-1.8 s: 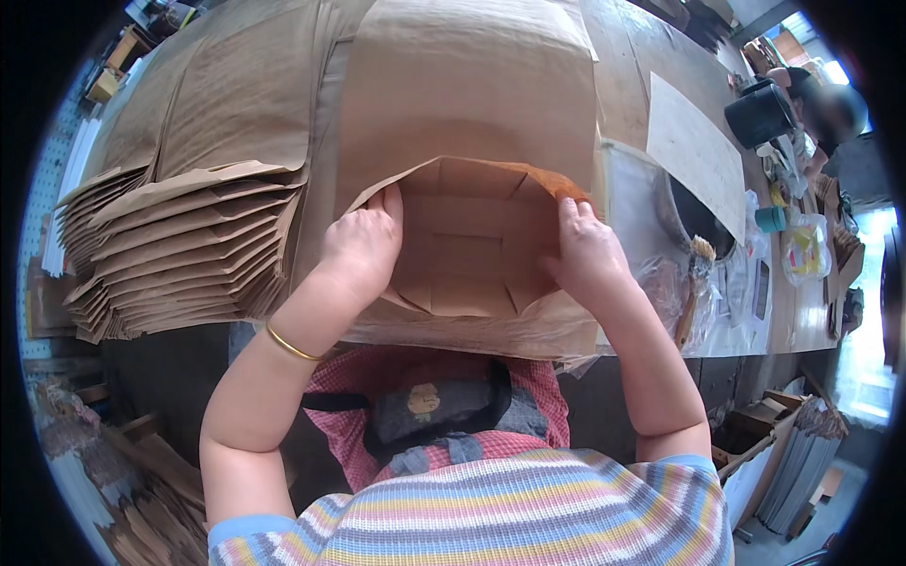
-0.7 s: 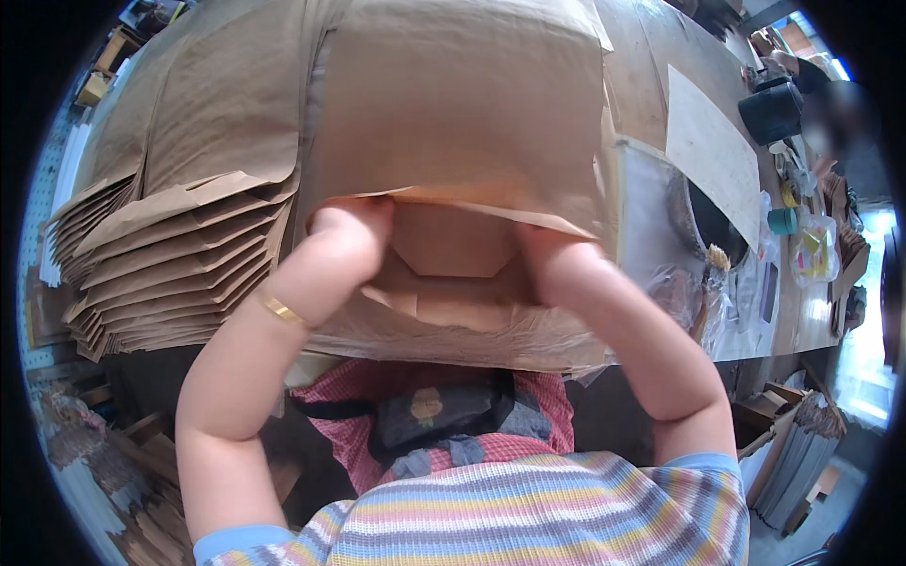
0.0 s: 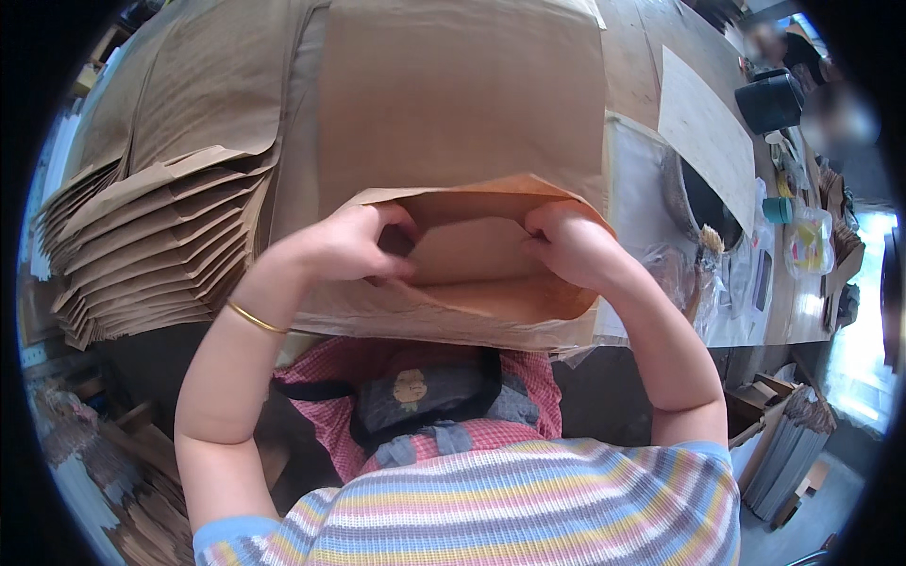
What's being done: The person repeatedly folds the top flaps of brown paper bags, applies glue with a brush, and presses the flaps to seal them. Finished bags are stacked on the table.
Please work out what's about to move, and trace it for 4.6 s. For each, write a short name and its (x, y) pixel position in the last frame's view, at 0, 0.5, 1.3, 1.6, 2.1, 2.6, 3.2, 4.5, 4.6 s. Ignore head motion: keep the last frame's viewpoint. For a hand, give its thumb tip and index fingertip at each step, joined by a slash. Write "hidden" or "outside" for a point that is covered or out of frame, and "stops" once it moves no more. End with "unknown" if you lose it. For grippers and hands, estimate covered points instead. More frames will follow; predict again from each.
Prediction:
wooden-handled glue brush: (705, 266) (705, 266) (705, 266) (728, 268) (733, 238) (588, 255) (573, 220) (463, 248) (472, 255)
left hand: (405, 277)/(412, 244) (369, 290)/(364, 278) (374, 311)/(376, 262) (396, 294)/(397, 195) (385, 311)/(397, 198) (413, 303)/(405, 171) (426, 300)/(417, 188) (400, 222)/(389, 214) (400, 222)/(388, 213)
right hand: (529, 242)/(537, 243) (519, 241)/(525, 235) (630, 325)/(627, 301) (714, 299)/(718, 279) (730, 242)/(726, 233) (615, 240)/(604, 237) (562, 210)/(564, 211) (460, 238)/(461, 245) (472, 241)/(474, 247)

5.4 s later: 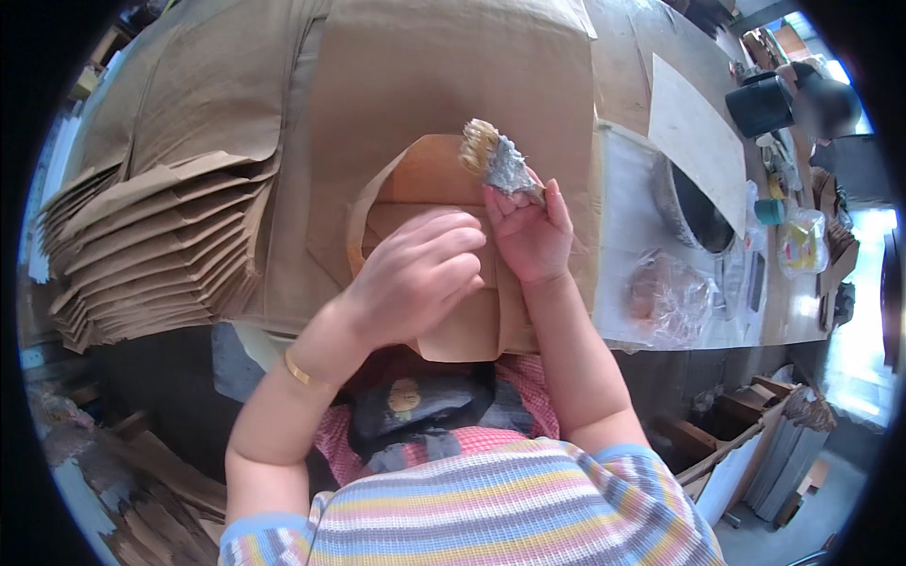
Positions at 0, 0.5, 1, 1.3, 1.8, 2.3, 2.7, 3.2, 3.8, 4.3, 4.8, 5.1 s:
brown paper bag: (450, 134) (447, 152) (456, 144) (465, 141) (449, 147) (461, 152) (466, 132) (454, 120) (463, 128) (459, 130) (464, 148) (462, 155)
wooden-handled glue brush: (512, 170) (495, 181) (525, 328) (519, 344) (436, 321) (493, 375) (554, 169) (445, 153) (700, 274) stops
left hand: (424, 240)/(424, 219) (411, 259)/(400, 207) (419, 249)/(416, 186) (425, 243)/(421, 182) (412, 211)/(422, 185) (411, 208)/(419, 183) (404, 219)/(418, 191) (407, 222)/(399, 194) (392, 214)/(394, 195) (370, 194)/(375, 179) (379, 270)/(408, 243) (371, 298)/(391, 284)
right hand: (554, 181)/(524, 162) (538, 183)/(509, 172) (536, 325)/(525, 309) (522, 368)/(512, 348) (450, 348)/(429, 329) (498, 388)/(492, 370) (551, 163)/(552, 163) (437, 148)/(441, 152) (691, 303)/(694, 278) (545, 205)/(542, 195) (551, 280)/(509, 245) (549, 312)/(538, 280)

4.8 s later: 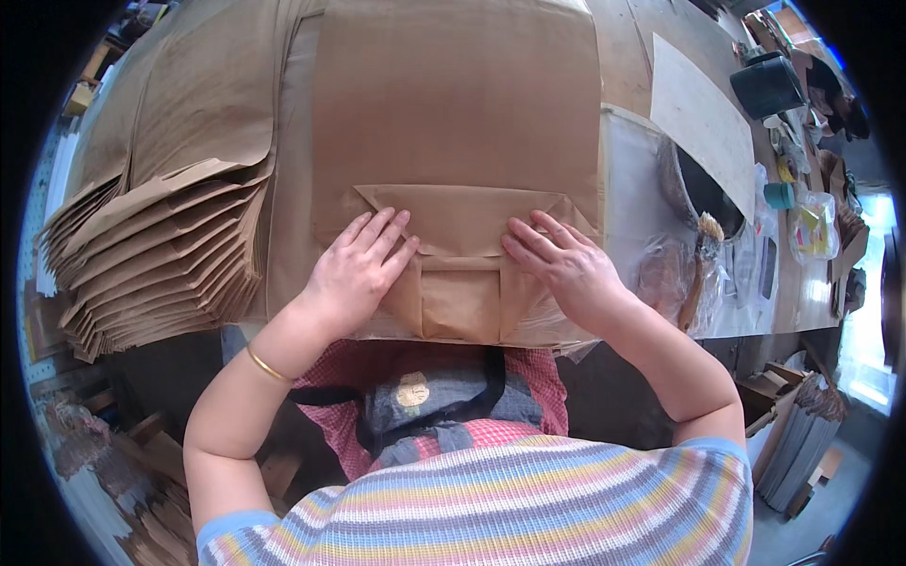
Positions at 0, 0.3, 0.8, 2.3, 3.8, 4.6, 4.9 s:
brown paper bag: (459, 141) (457, 149) (454, 140) (437, 108) (175, 188) (175, 189) (181, 200)
stack of sealed brown paper bags: (181, 191) (181, 191) (181, 191) (181, 191) (181, 191) (188, 216) (195, 228)
left hand: (379, 268)/(406, 240) (372, 296)/(391, 282) (393, 236)/(378, 236) (464, 226)/(467, 199) (151, 263)/(142, 242) (166, 333)/(178, 307) (167, 296)/(185, 280)
right hand: (554, 272)/(509, 238) (553, 305)/(540, 273) (530, 240)/(537, 237) (541, 253)/(574, 196) (193, 304)/(182, 243) (215, 278)/(197, 225) (200, 227)/(206, 205)

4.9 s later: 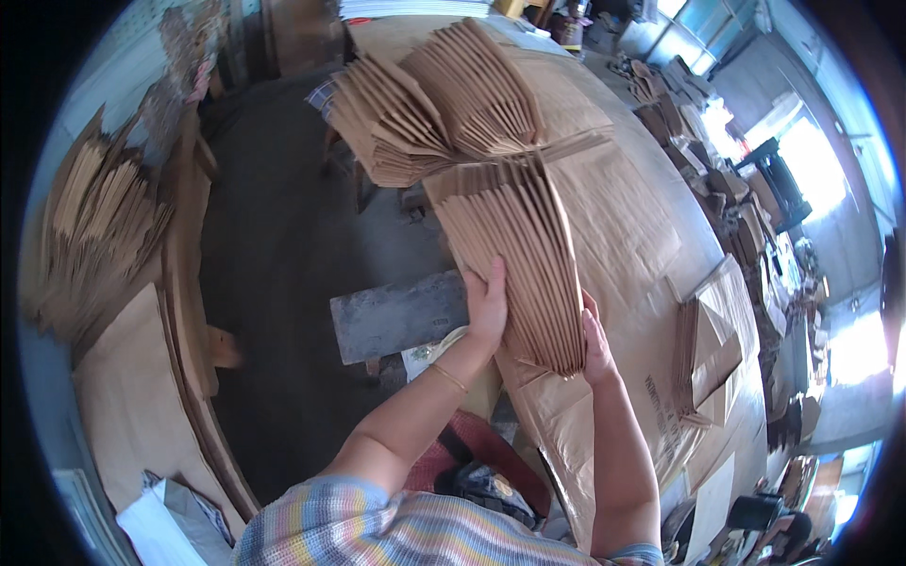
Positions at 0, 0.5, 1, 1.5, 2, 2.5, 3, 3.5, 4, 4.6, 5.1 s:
brown paper bag: (554, 243) (538, 252) (523, 261) (539, 244) stops
stack of unsealed brown paper bags: (719, 340) (719, 340) (719, 340) (719, 340) (719, 340) (719, 340) (713, 348) (717, 351) (728, 364) (646, 435) (645, 435)
brown paper bag: hidden hidden hidden (720, 347) (720, 347) (720, 347) (716, 346) (719, 347) (727, 358) (642, 426) (637, 425)
left hand: (488, 258)/(475, 254) (505, 280)/(475, 269) (345, 312)/(380, 301) (346, 300)/(337, 279) (553, 421)/(573, 389) (547, 423)/(565, 388) (550, 425)/(566, 389) (548, 424)/(566, 390) (552, 420)/(573, 384) (581, 368)/(576, 346) (605, 414)/(613, 400)
right hand: (583, 310)/(572, 288) (571, 316)/(559, 301) (523, 343)/(570, 328) (594, 414)/(601, 400) (685, 411)/(701, 394) (683, 409)/(695, 394) (681, 410)/(691, 396) (690, 403)/(699, 387) (697, 419)/(699, 407) (634, 508)/(643, 507) (617, 486)/(640, 480)

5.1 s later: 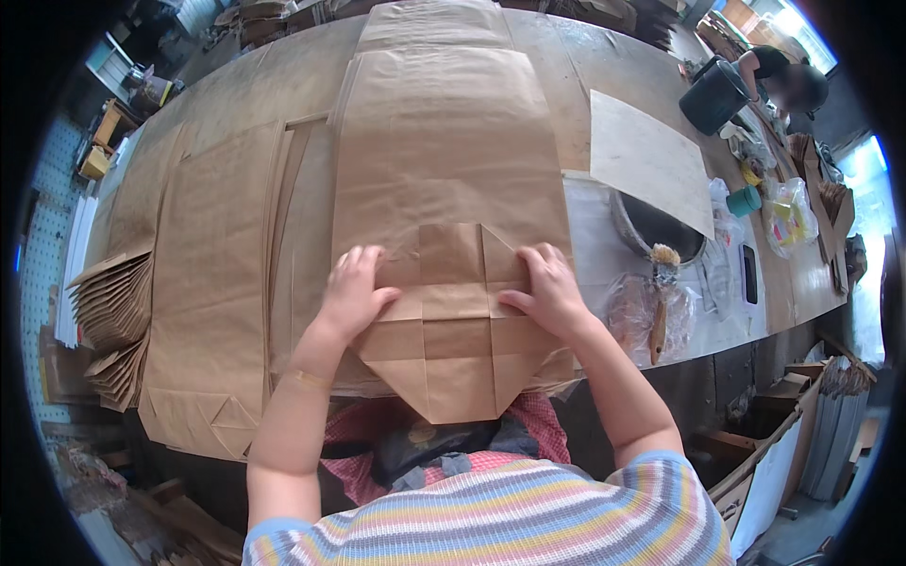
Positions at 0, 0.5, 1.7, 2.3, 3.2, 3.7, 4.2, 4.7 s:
wooden-handled glue brush: (662, 290) (662, 290) (662, 290) (662, 290) (662, 290) (662, 290) (662, 290) (684, 283)
stack of unsealed brown paper bags: (450, 233) (458, 396) stops
left hand: (386, 285)/(376, 266) (372, 298)/(375, 279) (403, 276)/(404, 256) (431, 248)/(428, 232) (381, 340)/(380, 295) (398, 342)/(413, 310) (417, 316)/(408, 310) (401, 365)/(415, 321)
right hand: (510, 293)/(526, 255) (537, 301)/(530, 286) (468, 306)/(466, 294) (474, 267)/(469, 252) (546, 335)/(535, 293) (552, 360)/(539, 350) (525, 305)/(524, 298) (675, 314)/(678, 296)

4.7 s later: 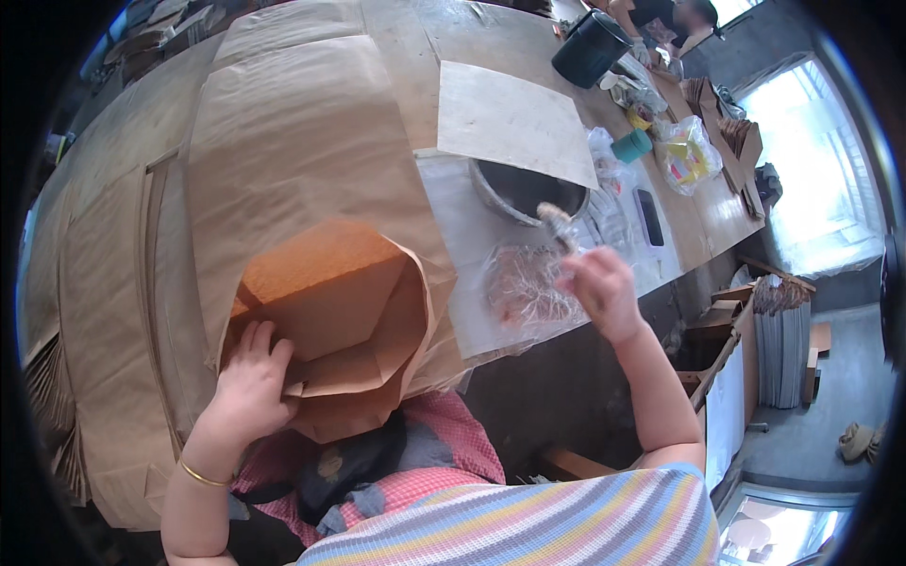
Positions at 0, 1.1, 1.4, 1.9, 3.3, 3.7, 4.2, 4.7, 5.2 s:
wooden-handled glue brush: (569, 241) (347, 333) (326, 337) (387, 320) (411, 215) (447, 193) (345, 236) (334, 257) (401, 387)
brown paper bag: (311, 233) (290, 248) (284, 246) (293, 248) (300, 248) (298, 250) (292, 264) (301, 265) (305, 261)
left hand: (283, 397)/(283, 349) (304, 390)/(258, 288) (310, 390)/(272, 295) (291, 393)/(273, 354) (285, 316)/(288, 316) (288, 320)/(291, 318) (240, 331)/(222, 300) (306, 369)/(288, 322) (300, 337)/(281, 292)
right hand: (564, 277)/(562, 257) (354, 316)/(353, 326) (327, 317)/(335, 326) (399, 320)/(391, 312) (452, 227)/(428, 216) (493, 211)/(462, 190) (400, 231)/(363, 225) (377, 247)/(347, 244) (437, 394)/(414, 379)

